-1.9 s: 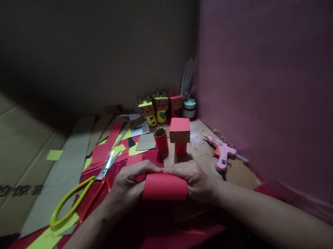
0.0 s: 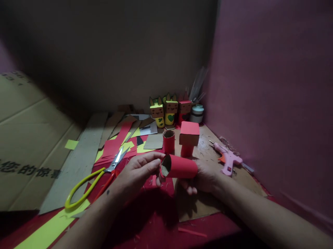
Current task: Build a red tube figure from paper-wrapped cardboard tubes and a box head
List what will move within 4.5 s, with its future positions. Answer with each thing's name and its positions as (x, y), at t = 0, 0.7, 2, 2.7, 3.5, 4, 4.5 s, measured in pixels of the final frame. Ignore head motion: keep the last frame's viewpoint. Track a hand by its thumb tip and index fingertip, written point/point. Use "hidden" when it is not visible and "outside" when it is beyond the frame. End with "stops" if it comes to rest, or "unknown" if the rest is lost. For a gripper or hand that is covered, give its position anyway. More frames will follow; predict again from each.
red paper-wrapped cardboard tube: (180, 167) (173, 167) (159, 153) (165, 159) (169, 161) (162, 170) (156, 160)
left hand: (164, 161)/(169, 162) (166, 167)/(168, 163) (158, 158)/(151, 172) (161, 161)/(146, 174) (153, 152)/(153, 156) (165, 169)/(167, 169) (159, 159)/(161, 153)
right hand: (180, 169)/(173, 178) (179, 173)/(168, 168) (177, 167)/(176, 157) (176, 161)/(175, 166) (174, 170)/(174, 174) (175, 182)/(172, 191) (204, 148)/(210, 138)

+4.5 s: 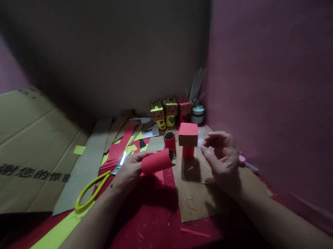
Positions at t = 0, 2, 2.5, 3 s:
red paper-wrapped cardboard tube: (158, 162) outside (290, 211) (189, 167)
pink hot glue gun: (241, 159) (240, 153) (257, 185) (129, 192)
left hand: (160, 161)/(162, 155) (236, 163)/(229, 147) (218, 188)/(215, 181) (150, 198)/(152, 174)
right hand: (203, 148)/(208, 139) outside/(279, 247) (270, 218)/(262, 193) (189, 181)/(183, 168)

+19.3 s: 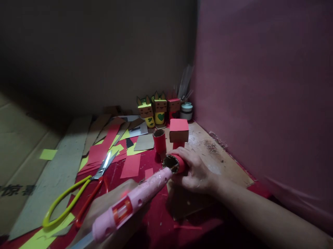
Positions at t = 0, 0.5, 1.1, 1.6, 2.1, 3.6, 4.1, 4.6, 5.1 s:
red paper-wrapped cardboard tube: (174, 164) (225, 145) (279, 188) (249, 183) (215, 175) (136, 150) stops
red tube figure with box head: (179, 134) (179, 134) (179, 134) (179, 134) (179, 134) (179, 135) (182, 137) (182, 142) (181, 140)
right hand: (175, 174)/(168, 161) (210, 151)/(215, 139) (264, 192)/(262, 179) (241, 185)/(238, 173) (214, 180)/(204, 160) (168, 140)/(186, 112) (186, 131)/(183, 119) (184, 138)/(184, 118) (176, 144)/(183, 117)

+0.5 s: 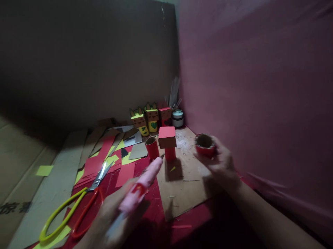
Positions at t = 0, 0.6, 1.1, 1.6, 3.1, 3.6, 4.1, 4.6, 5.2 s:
red paper-wrapped cardboard tube: (206, 147) (253, 180) (231, 180) (195, 174) (128, 158) (127, 158) (127, 158) (127, 159) (125, 161)
red tube figure with box head: (168, 142) (168, 142) (168, 142) (168, 142) (168, 142) (169, 143) (169, 148) (168, 146) (166, 150)
right hand: (194, 153)/(197, 143) (241, 186)/(240, 175) (223, 182)/(222, 172) (193, 178)/(187, 161) (159, 147)/(174, 120) (173, 138)/(171, 126) (171, 144)/(172, 126) (164, 150)/(170, 125) (172, 151)/(168, 134)

